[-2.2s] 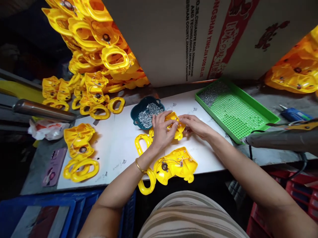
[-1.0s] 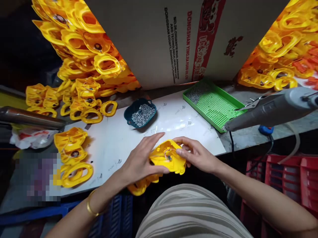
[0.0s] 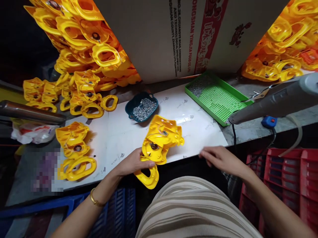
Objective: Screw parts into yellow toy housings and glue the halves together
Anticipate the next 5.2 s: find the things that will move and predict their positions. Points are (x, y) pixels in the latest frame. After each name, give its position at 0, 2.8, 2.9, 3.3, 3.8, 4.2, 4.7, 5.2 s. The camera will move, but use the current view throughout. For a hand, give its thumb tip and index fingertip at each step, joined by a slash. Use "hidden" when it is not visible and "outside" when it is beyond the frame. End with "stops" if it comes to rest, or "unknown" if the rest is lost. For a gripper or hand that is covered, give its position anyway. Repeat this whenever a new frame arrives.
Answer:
yellow toy housing half with handle: (76, 147) (76, 147) (76, 147) (78, 151) (117, 150) (194, 124) stops
yellow toy housing half with handle: (72, 153) (72, 153) (72, 153) (79, 157) (117, 156) (161, 135) (163, 130) (162, 133)
right hand: (201, 154)/(200, 161) (132, 204)/(130, 204) (113, 184)/(113, 184) (108, 163)/(110, 158) (134, 169)/(131, 165) (198, 147)/(196, 141) (195, 135)/(197, 134) (198, 126)/(200, 133)

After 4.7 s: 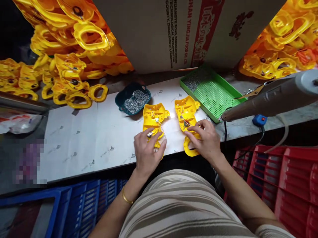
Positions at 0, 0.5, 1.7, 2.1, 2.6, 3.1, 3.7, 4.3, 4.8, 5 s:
left hand: (163, 141)/(161, 134) (187, 131)/(190, 126) (186, 131)/(183, 116) (183, 131)/(182, 114) (183, 128)/(183, 112) (181, 128)/(184, 112) (182, 127)/(183, 112) (195, 142)/(195, 141) (186, 142)/(181, 136) (188, 144)/(181, 141)
right hand: (187, 131)/(189, 130) (190, 122)/(191, 129) (188, 126)/(188, 123) (188, 127)/(186, 124) (188, 128)/(187, 126) (187, 127)/(188, 128) (205, 140)/(205, 135) (192, 138)/(196, 140) (194, 132)/(193, 132) (191, 132)/(189, 132)

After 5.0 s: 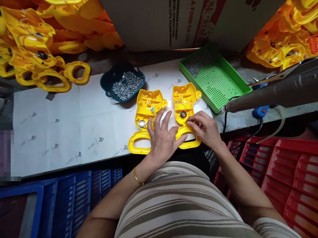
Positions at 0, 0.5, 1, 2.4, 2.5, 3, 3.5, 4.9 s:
yellow toy housing half with handle: (185, 111) (186, 110) (184, 107) (177, 109) stops
left hand: (185, 135)/(178, 132) (181, 133)/(176, 132) (175, 133)/(172, 129) (141, 123)/(143, 123) (141, 124)/(143, 124) (135, 123)/(138, 125) (143, 124)/(145, 126) (151, 127)/(137, 110)
right hand: (189, 122)/(187, 122) (187, 126)/(186, 124) (195, 131)/(188, 121) (155, 122)/(153, 120) (149, 129)/(147, 124) (148, 137)/(147, 130) (150, 128)/(146, 123) (152, 126)/(153, 124)

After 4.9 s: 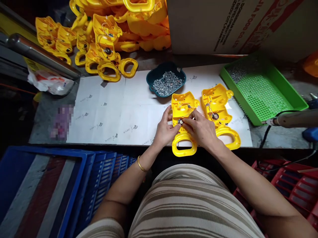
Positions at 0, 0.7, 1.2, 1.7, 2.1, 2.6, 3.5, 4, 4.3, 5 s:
yellow toy housing half with handle: (183, 118) (181, 116) (180, 119) (182, 120) (181, 120) (181, 120) (177, 123) (176, 125) (175, 124) (172, 126)
left hand: (181, 124)/(171, 106) (179, 123)/(171, 103) (179, 126)/(170, 105) (179, 129)/(168, 109) (180, 138)/(169, 114) (178, 138)/(170, 115) (174, 138)/(165, 118) (179, 120)/(177, 119) (176, 119)/(177, 118) (172, 119)/(174, 116)
right hand: (183, 123)/(183, 121) (187, 131)/(182, 123) (211, 133)/(212, 129) (193, 137)/(190, 136) (183, 131)/(182, 131) (183, 132)/(182, 132) (186, 146)/(180, 135) (184, 123)/(182, 121) (189, 115)/(183, 112) (178, 114)/(172, 112)

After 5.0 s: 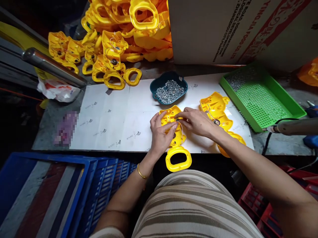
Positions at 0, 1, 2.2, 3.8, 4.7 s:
yellow toy housing half with handle: (175, 132) (174, 134) (171, 134) (179, 141) (180, 138)
grey electric screwdriver: (297, 127) (297, 127) (297, 127) (297, 127) outside
left hand: (175, 125)/(177, 123) (175, 121)/(176, 111) (175, 124)/(175, 120) (184, 128)/(184, 126) (185, 124)/(181, 125)

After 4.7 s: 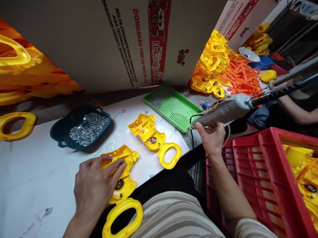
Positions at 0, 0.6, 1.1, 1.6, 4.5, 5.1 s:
yellow toy housing half with handle: (121, 180) (122, 179) (123, 179) (121, 181) (112, 186) (114, 179)
grey electric screwdriver: (225, 112) (207, 96) (214, 82) (196, 85) (209, 98) hidden
right hand: (196, 124)/(205, 119) (180, 110)/(178, 106) (189, 91)/(190, 89) (176, 94)/(178, 91) (184, 104)/(188, 102) unknown

